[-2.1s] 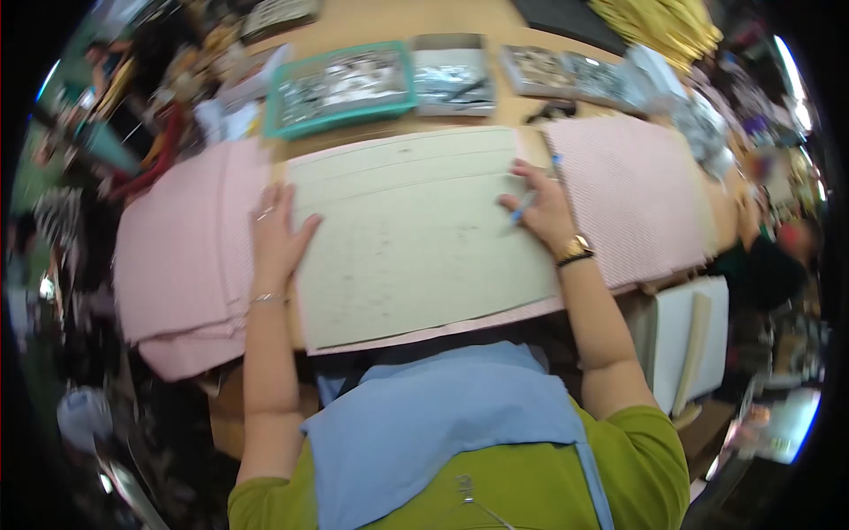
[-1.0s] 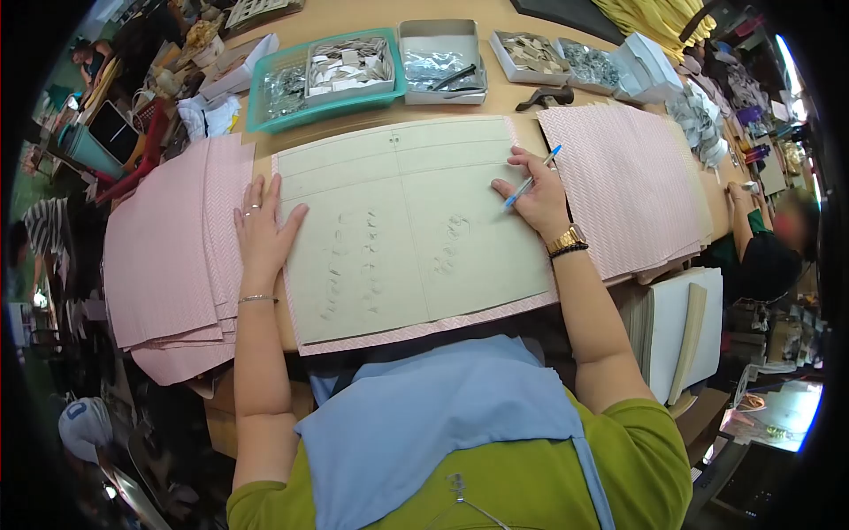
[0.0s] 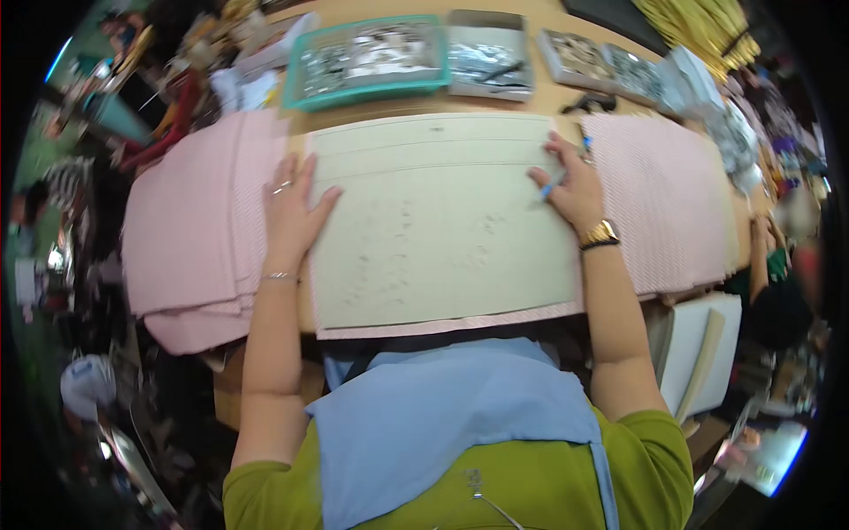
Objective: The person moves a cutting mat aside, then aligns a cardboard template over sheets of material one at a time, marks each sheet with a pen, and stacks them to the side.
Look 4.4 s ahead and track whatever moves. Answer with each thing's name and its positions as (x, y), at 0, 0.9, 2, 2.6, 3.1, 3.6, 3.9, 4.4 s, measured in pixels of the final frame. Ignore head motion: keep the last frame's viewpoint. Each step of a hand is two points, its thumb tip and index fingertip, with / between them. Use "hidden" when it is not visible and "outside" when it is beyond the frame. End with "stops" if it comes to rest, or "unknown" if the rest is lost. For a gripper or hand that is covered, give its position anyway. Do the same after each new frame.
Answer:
blue ballpoint pen: (560, 175) (566, 163) (457, 103) (467, 99) (464, 99) (402, 311) (384, 327) (416, 325)
left hand: (337, 191)/(310, 157) (382, 210)/(364, 159) (405, 237)/(378, 161) (402, 235)/(380, 156) stops
right hand: (533, 173)/(550, 144) (540, 168)/(553, 144) (438, 116)/(445, 114) (446, 114)/(451, 112) (444, 115)/(450, 114) (382, 322)/(372, 321) (368, 335)/(359, 333) (394, 332)/(389, 331)

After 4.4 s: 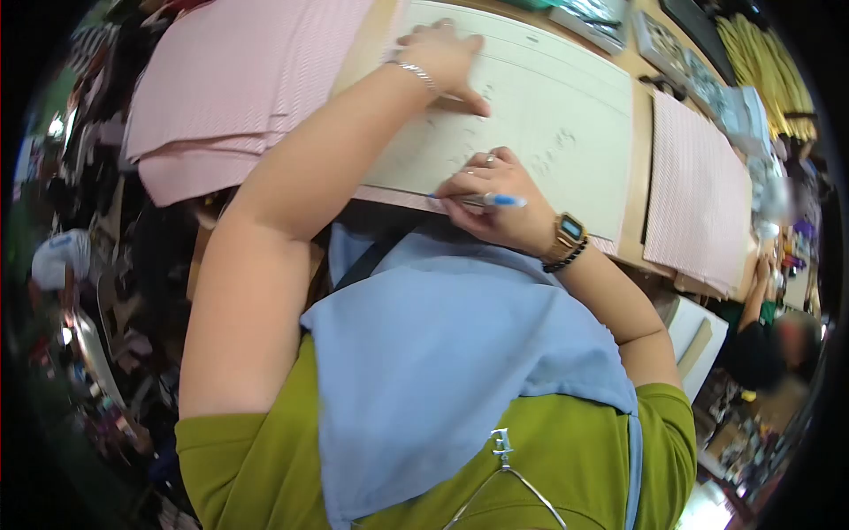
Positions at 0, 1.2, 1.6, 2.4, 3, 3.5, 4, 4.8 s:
pale green cardboard template: (511, 119) (511, 119) (516, 113) (422, 24) outside outside outside (564, 89)
blue ballpoint pen: (480, 200) (659, 237) (624, 221) (632, 219) (626, 204) (644, 195) (734, 242) (709, 258)
pink patterned sheet: (405, 200) (405, 200) (405, 200) (405, 200) (515, 119) (543, 118) (701, 198) (711, 199)
left hand: (479, 112)/(472, 39) (482, 108)/(466, 34) (430, 70)/(395, 37) (229, 43)/(265, 29) (174, 85)/(191, 64) (178, 81)/(194, 66) (178, 80)/(194, 63) (340, 36)/(297, 6)
right hand: (451, 203)/(448, 199) (639, 226)/(634, 218) (603, 214)/(622, 196) (625, 199)/(629, 188) (609, 194)/(628, 179) (638, 185)/(640, 180) (725, 224)/(738, 231) (693, 201)/(691, 192)

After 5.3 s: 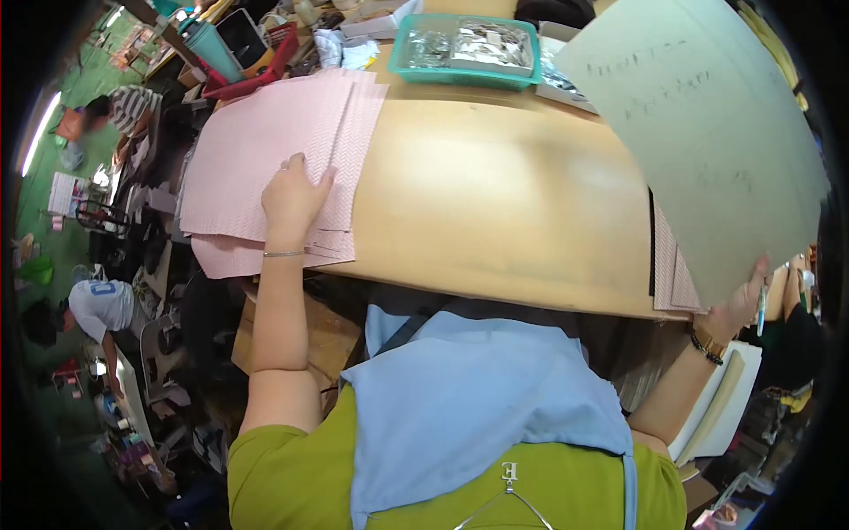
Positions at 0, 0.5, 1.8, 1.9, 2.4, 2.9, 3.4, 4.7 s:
pale green cardboard template: (703, 139) (720, 148) (508, 199) (509, 196) (511, 200) (521, 204) (516, 202) (512, 205)
blue ballpoint pen: (763, 305) (765, 312) (628, 245) (629, 240) (639, 215) (622, 177) (617, 182) (613, 132)
pink patterned sheet: (259, 159) (416, 193) (499, 295) stops
left hand: (325, 171)/(298, 160) (434, 208)/(431, 180) (423, 169)/(402, 132) (424, 169)/(402, 131) (428, 171)/(404, 131) (426, 173)/(406, 132) (426, 174)/(404, 133) (475, 208)/(467, 137)
right hand: (758, 264)/(756, 250) (769, 263)/(768, 247) (606, 229)/(623, 208) (605, 225)/(622, 204) (613, 210)/(631, 188) (596, 177)/(613, 156) (594, 175)/(609, 156) (594, 118)/(588, 110)

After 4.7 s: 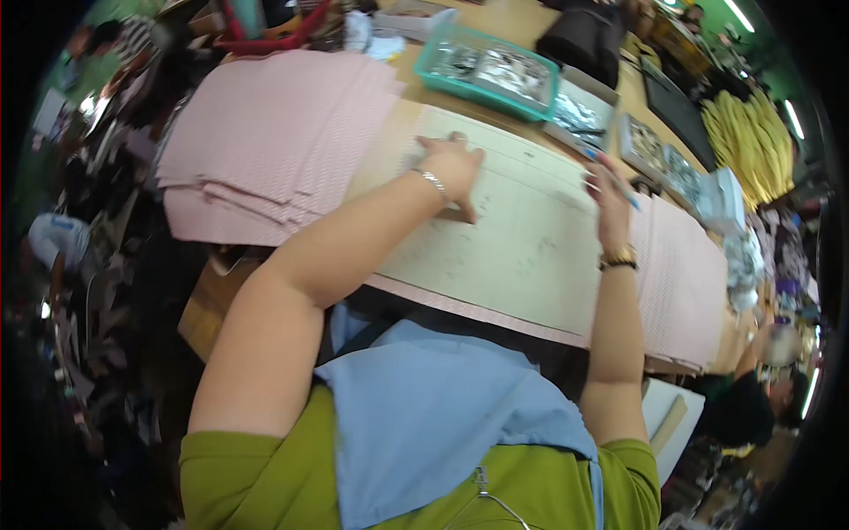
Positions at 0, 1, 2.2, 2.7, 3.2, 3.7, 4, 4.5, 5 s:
blue ballpoint pen: (614, 183) (553, 140) (566, 144) (443, 299) (434, 305) (597, 339) (599, 343) (611, 334) (594, 317)
left hand: (469, 225)/(475, 154) (468, 224)/(477, 152) (470, 224)/(478, 154) (469, 223)/(477, 153) (471, 223)/(476, 154) (467, 221)/(483, 154) (465, 220)/(483, 150) (470, 220)/(478, 151) (441, 220)/(423, 164)
right hand: (601, 166)/(595, 157) (537, 144)/(542, 145) (547, 144)/(550, 146) (419, 297)/(414, 291) (420, 301)/(412, 291) (574, 333)/(575, 332) (575, 337)/(578, 336) (588, 329)/(592, 325) (575, 309)/(590, 297)

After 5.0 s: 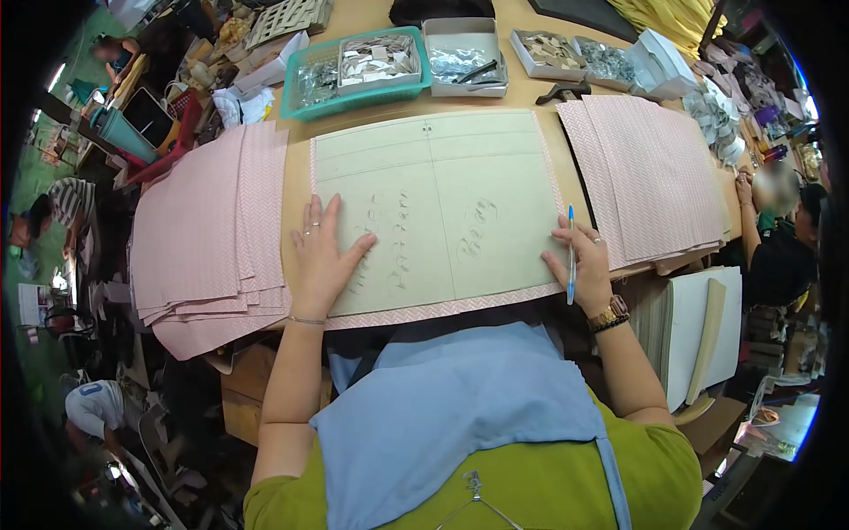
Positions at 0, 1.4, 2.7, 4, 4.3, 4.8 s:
pale green cardboard template: (435, 209) (206, 166) (599, 77) (436, 204) (439, 206) (433, 212)
blue ballpoint pen: (570, 254) (618, 199) (718, 234) (573, 228) (576, 238) (584, 207)
pink patterned sheet: (448, 307) (486, 198) (649, 164) stops
pink patterned sheet: (206, 219) hidden (178, 235) (364, 314) (409, 320) (409, 320)
left hand: (370, 239)/(329, 197) (166, 274)/(172, 257) (239, 234)/(215, 227) (338, 204)/(313, 173) (339, 207)/(312, 174) (335, 210)/(310, 175)
right hand: (548, 256)/(557, 236) (598, 186)/(604, 177) (709, 183)/(703, 173) (550, 213)/(562, 184) (553, 220)/(563, 191) (560, 198)/(565, 180)

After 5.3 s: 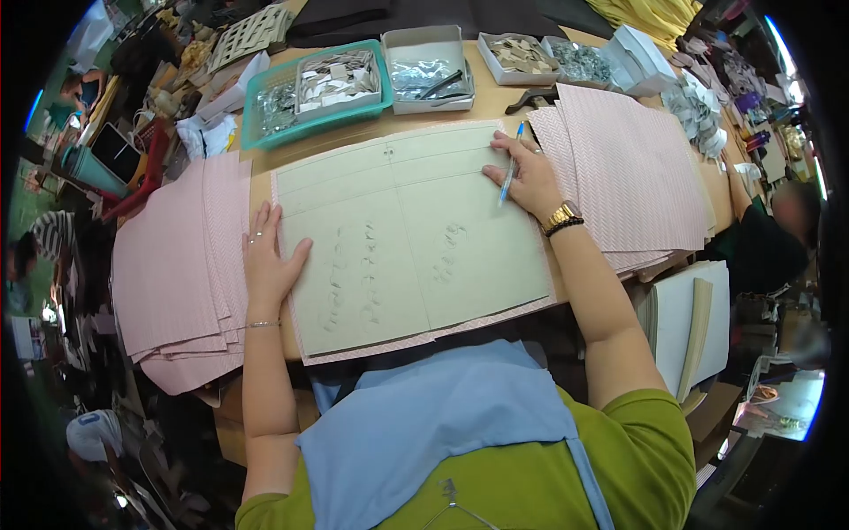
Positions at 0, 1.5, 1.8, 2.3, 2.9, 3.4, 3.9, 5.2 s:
blue ballpoint pen: (511, 166) (511, 166) (512, 160) (418, 117) (404, 122) (417, 114) (410, 121) (401, 353)
left hand: (305, 244)/(278, 206) (325, 237)/(297, 194) (381, 251)/(347, 185) (382, 253)/(350, 181) stops
right hand: (488, 171)/(496, 144) (488, 168)/(493, 144) (491, 161)/(497, 142) (395, 136)/(399, 134) (386, 142)/(392, 139) (393, 137)/(399, 134) (392, 142)/(398, 138) (379, 350)/(360, 353)

